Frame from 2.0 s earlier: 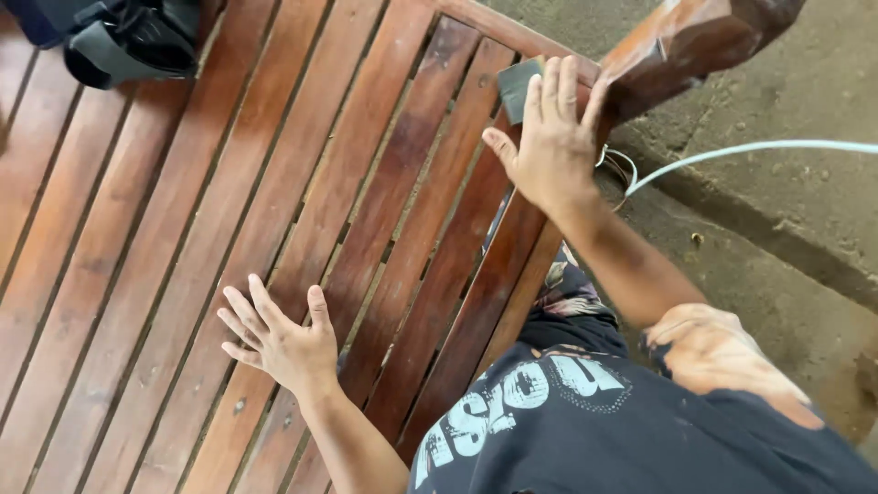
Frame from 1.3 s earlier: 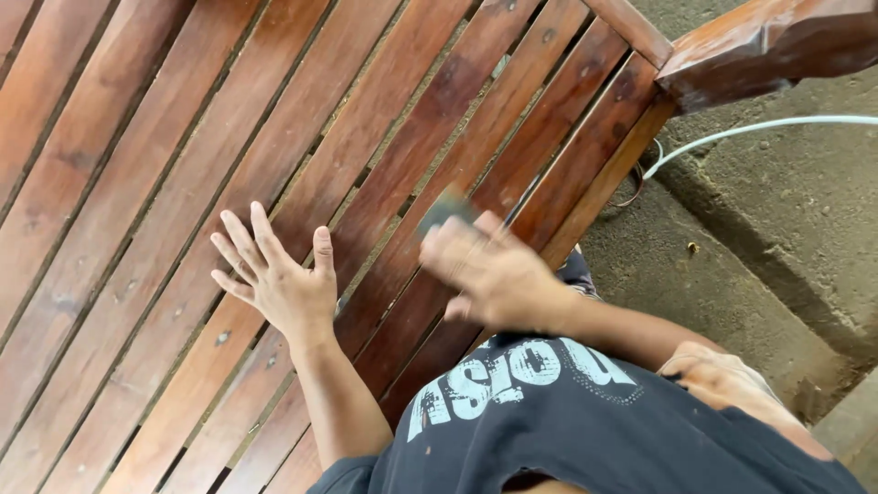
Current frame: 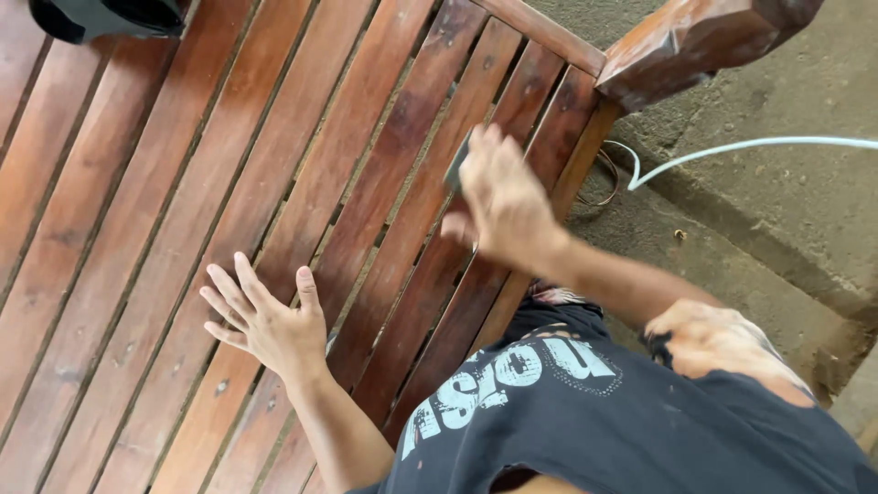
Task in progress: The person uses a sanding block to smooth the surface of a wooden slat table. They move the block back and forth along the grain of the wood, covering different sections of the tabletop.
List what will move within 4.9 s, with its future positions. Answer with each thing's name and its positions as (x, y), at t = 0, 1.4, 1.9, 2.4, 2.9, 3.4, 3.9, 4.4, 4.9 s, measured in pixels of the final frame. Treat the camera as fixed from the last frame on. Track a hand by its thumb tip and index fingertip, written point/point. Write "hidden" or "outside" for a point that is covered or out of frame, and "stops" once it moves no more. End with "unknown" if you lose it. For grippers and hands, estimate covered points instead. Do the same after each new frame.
dark grey sanding block: (469, 165) (508, 100) (484, 137) (458, 128) (448, 203) (420, 285) (473, 276) (527, 197) (490, 216)
left hand: (306, 269)/(236, 258) (283, 252)/(220, 247) (277, 248)/(213, 245) (282, 276)/(226, 266) (266, 274)/(218, 261) (263, 271)/(213, 259) (262, 270)/(215, 261) (465, 399)/(444, 352) (498, 403)/(502, 378)
right hand: (437, 230)/(465, 148) (500, 110)/(508, 69) (473, 166)/(494, 108) (443, 165)/(476, 92) (426, 261)/(432, 189) (416, 297)/(424, 278) (465, 303)/(466, 281) (513, 227)/(520, 169) (467, 248)/(494, 183)

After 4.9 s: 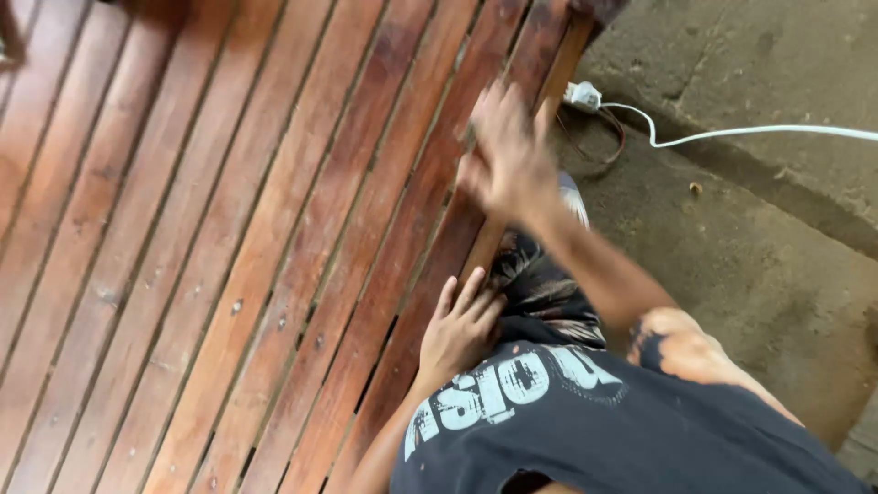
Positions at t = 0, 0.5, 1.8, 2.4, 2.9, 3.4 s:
dark grey sanding block: (480, 126) (454, 221) (513, 91) (527, 35) (523, 37) (472, 51)
left hand: (501, 320)/(505, 296) (471, 297)/(430, 254) (472, 293)/(426, 252) (471, 294)/(429, 252) (470, 293)/(429, 251) (463, 294)/(417, 254)
right hand: (459, 158)/(483, 95) (441, 270)/(432, 217) (480, 137)/(514, 76) (493, 71)/(528, 18) (489, 80)/(523, 26) (444, 87)/(470, 30)

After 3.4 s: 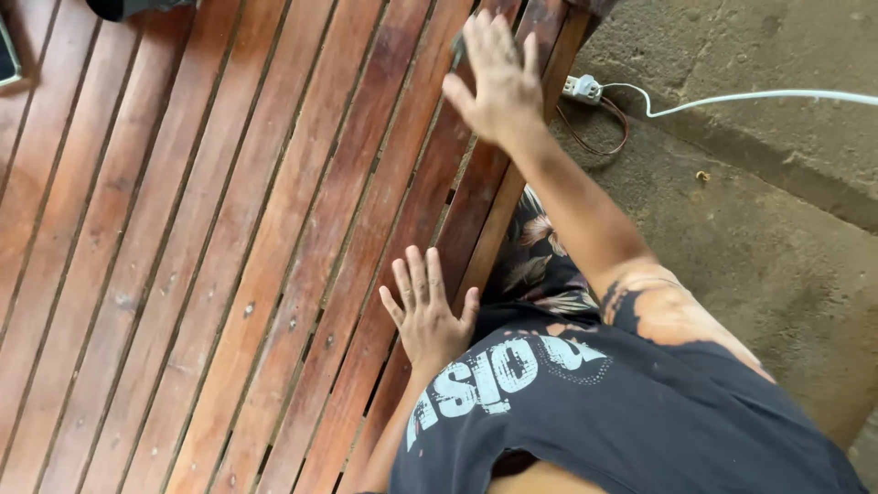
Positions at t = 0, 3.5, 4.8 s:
dark grey sanding block: (471, 49) outside (516, 62)
right hand: (444, 86)/(468, 28) (440, 25)/outside (485, 99)/(517, 51)

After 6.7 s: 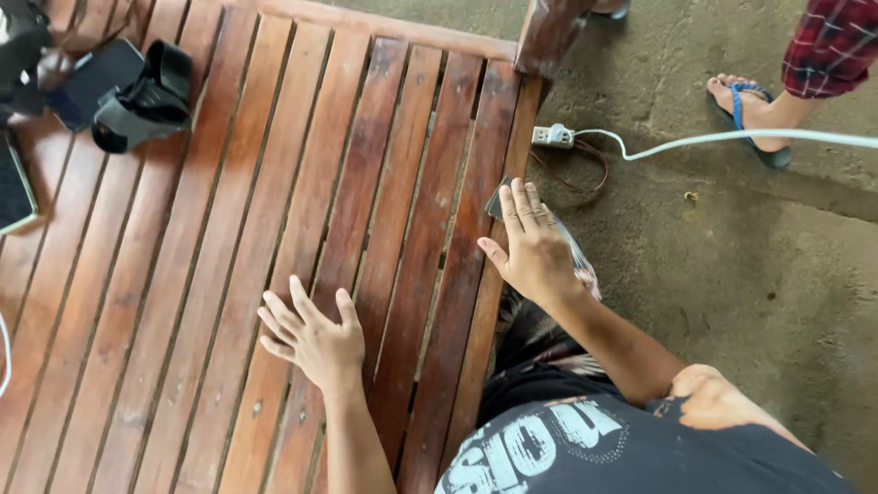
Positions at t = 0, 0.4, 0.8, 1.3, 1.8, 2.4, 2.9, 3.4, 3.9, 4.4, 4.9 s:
dark grey sanding block: (503, 200) (488, 162) (503, 106) (483, 171) (483, 191) (491, 128) (498, 121) (509, 185) (533, 168) (538, 135) (542, 120)
right hand: (478, 232)/(503, 179) (465, 193)/(481, 138) (480, 135)/(498, 91) (467, 187)/(475, 141) (468, 207)/(484, 156) (468, 166)/(484, 115) (472, 163)/(490, 110) (477, 223)/(523, 171) (518, 203)/(536, 162) (538, 162)/(536, 133) (511, 138)/(540, 116)

